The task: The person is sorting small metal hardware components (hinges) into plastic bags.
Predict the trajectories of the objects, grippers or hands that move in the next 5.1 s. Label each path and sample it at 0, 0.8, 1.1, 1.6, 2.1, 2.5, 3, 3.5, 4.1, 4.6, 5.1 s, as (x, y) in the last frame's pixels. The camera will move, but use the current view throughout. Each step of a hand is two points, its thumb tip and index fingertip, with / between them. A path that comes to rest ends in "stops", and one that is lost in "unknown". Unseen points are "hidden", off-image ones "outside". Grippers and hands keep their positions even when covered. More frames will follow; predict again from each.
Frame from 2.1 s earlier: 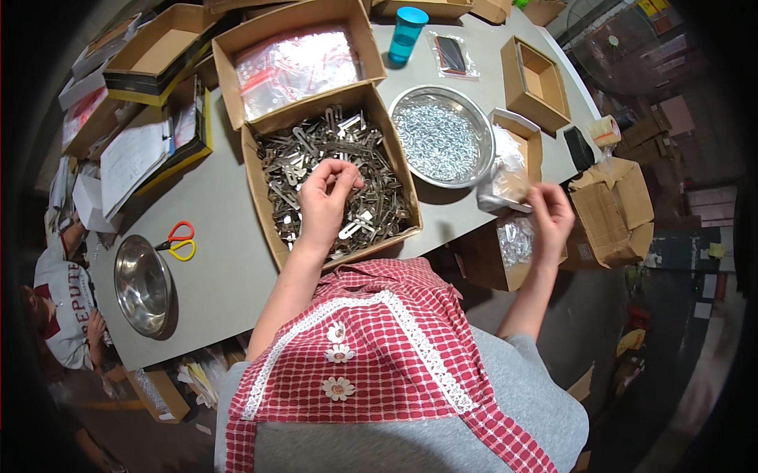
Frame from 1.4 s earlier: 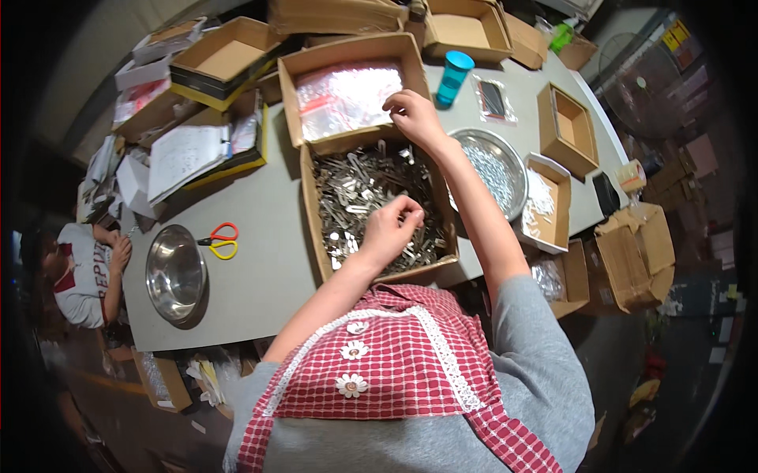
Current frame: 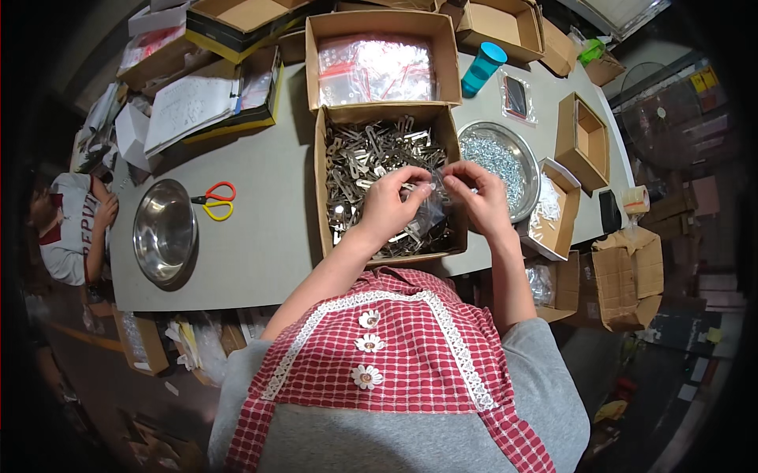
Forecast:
small clear zip bag: (431, 201) (438, 205) (438, 214) (429, 194) (418, 195) (414, 189) (404, 183) (402, 185) (410, 188) (413, 193) (417, 198)
flat slotted metal hinge pieces: hidden hidden hidden hidden hidden hidden (438, 166) (439, 181) (440, 174) (449, 180) (422, 194)
left hand: (425, 184)/(425, 179) (439, 210)/(430, 211) (437, 207)/(434, 216) (426, 200)/(423, 196) (412, 196)/(413, 191) (413, 195)/(412, 189) (418, 180)/(407, 174) (414, 179)/(403, 175) (432, 195)/(423, 179) (426, 194)/(420, 181) (430, 204)/(423, 192)
right hand: (448, 181)/(446, 175) (433, 219)/(449, 223) (444, 206)/(445, 218) (437, 204)/(436, 187) (437, 141)/(434, 137) (445, 144)/(445, 138) (465, 173)/(461, 162) (465, 180)/(463, 166) (465, 171)/(461, 159) (472, 180)/(474, 178) (447, 186)/(441, 180)

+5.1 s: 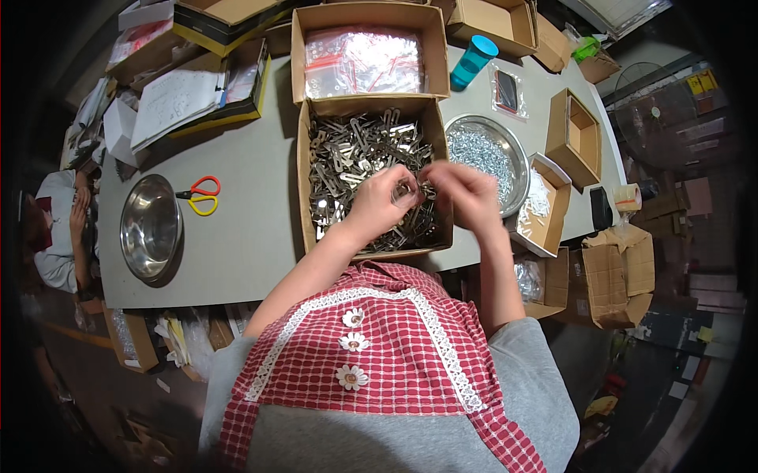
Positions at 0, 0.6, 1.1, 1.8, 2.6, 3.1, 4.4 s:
right hand: (435, 182)/(429, 175) (474, 177)/(474, 176) (473, 187)/(471, 183) (468, 188)/(471, 190) (466, 192)/(468, 191) (478, 184)/(475, 178) (541, 220)/(542, 217)

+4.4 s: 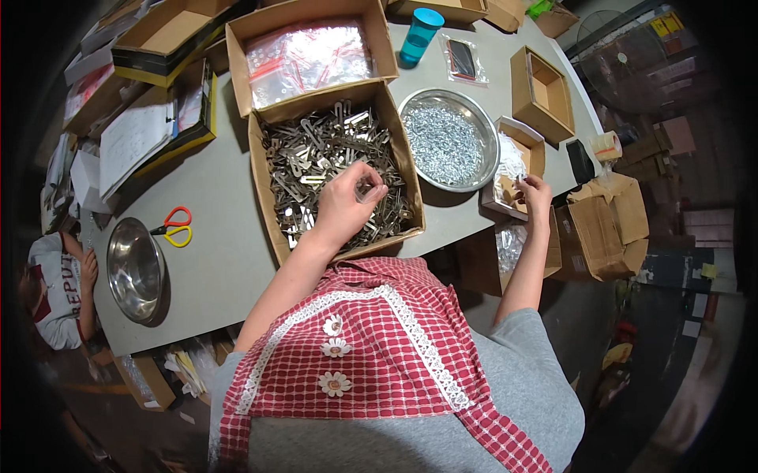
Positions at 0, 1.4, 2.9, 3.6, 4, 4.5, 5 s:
small clear zip bag: (365, 189) (370, 194) (363, 177) (563, 211) hidden hidden hidden
flat slotted metal hinge pieces: hidden hidden (371, 193) (565, 209) hidden hidden hidden
left hand: (385, 189)/(375, 181) (384, 201)/(381, 182) (340, 157)/(349, 154) (339, 163)/(349, 162) (362, 176)/(366, 169) (346, 164)/(347, 156) (340, 153)/(330, 143)
right hand: (518, 182)/(518, 180) (389, 200)/(382, 189) (399, 164)/(396, 164) (550, 222)/(554, 214) (443, 127)/(441, 110) (329, 72)/(339, 66) (356, 103)/(349, 94)

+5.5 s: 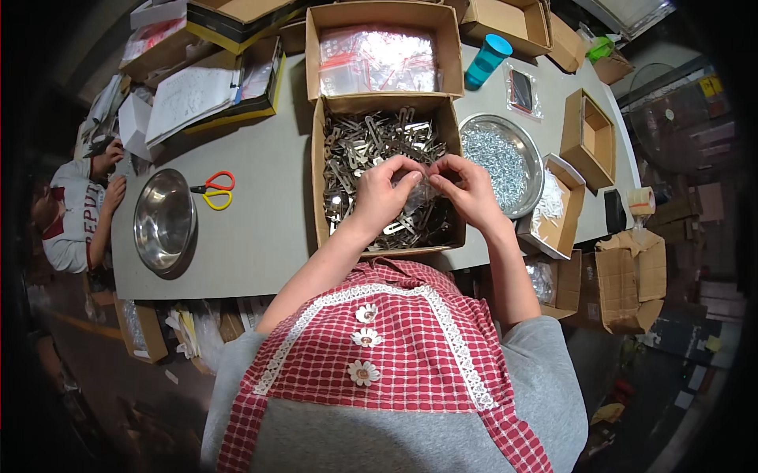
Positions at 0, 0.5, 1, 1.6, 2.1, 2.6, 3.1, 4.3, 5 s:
small clear zip bag: (419, 192) (421, 184) (423, 195) (428, 211) (435, 200) (418, 180) (397, 173) (391, 170) (391, 173)
flat slotted metal hinge pieces: hidden hidden hidden hidden hidden hidden hidden (454, 167) (458, 185)
left hand: (417, 176)/(417, 172) (415, 175)/(413, 169) (409, 170)/(411, 159) (437, 201)/(427, 218) (428, 200)/(421, 201) (419, 184)/(420, 172) (412, 171)/(401, 164) (407, 167)/(397, 160) (407, 166)/(394, 163)
right hand: (432, 179)/(433, 174) (428, 179)/(433, 171) (430, 194)/(434, 203) (423, 211)/(430, 217) (437, 200)/(445, 201) (432, 191)/(432, 168) (433, 194)/(429, 187) (475, 164)/(483, 165) (476, 165)/(469, 165)

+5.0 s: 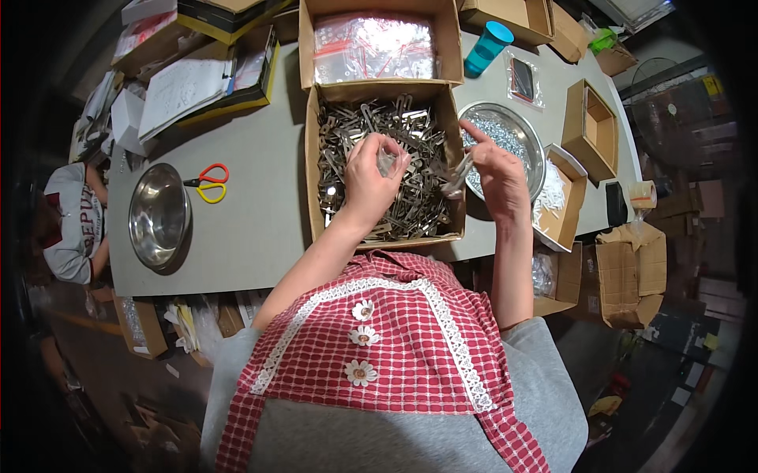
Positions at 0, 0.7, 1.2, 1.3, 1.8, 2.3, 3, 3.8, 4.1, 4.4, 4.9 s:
small clear zip bag: (388, 162) (399, 176) (396, 172) (397, 169) (400, 173) (411, 179) (410, 175) (418, 177) (451, 178) (436, 173) (438, 174)
flat slotted metal hinge pieces: (458, 175) (436, 173) (430, 178) (431, 174) (439, 153) (417, 172) (410, 175) (440, 177) (451, 178) (436, 173) (438, 174)
left hand: (405, 155)/(392, 151) (415, 180)/(416, 169) (404, 190)/(409, 174) (406, 186)/(406, 174) (409, 168)/(404, 157) (430, 178)/(415, 168) (432, 177)/(413, 172) (442, 179)/(428, 176) (476, 186)/(460, 180) (458, 176)/(445, 170) (460, 180)/(446, 172)
right hand: (478, 154)/(470, 154) (461, 156)/(454, 155) (453, 164)/(451, 159) (453, 161)/(455, 157) (469, 148)/(476, 145) (438, 168)/(442, 161) (469, 174)/(479, 171) (505, 168)/(496, 159) (501, 167)/(494, 163) (509, 167)/(503, 165) (495, 194)/(490, 189)

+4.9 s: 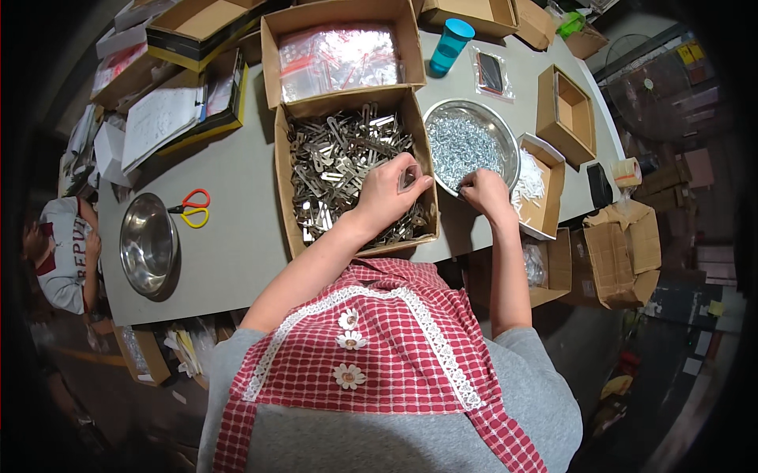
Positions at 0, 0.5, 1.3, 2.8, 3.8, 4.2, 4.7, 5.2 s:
small clear zip bag: (407, 177) (411, 183) (413, 184) (412, 185) (424, 183) (419, 183) (425, 194) (541, 259)
flat slotted metal hinge pieces: (407, 177) (410, 183) (411, 184) (412, 185) hidden hidden (424, 200) hidden
left hand: (429, 181)/(415, 175) (432, 186)/(416, 180) (432, 187)/(417, 181) (431, 189)/(417, 183) (418, 171)/(418, 167) stops
right hand: (470, 190)/(466, 186) (465, 183)/(466, 182) (459, 175)/(459, 170) (535, 173)/(532, 168) (443, 180)/(443, 173) (424, 177)/(429, 170) (459, 206)/(464, 205) (567, 245)/(567, 244)

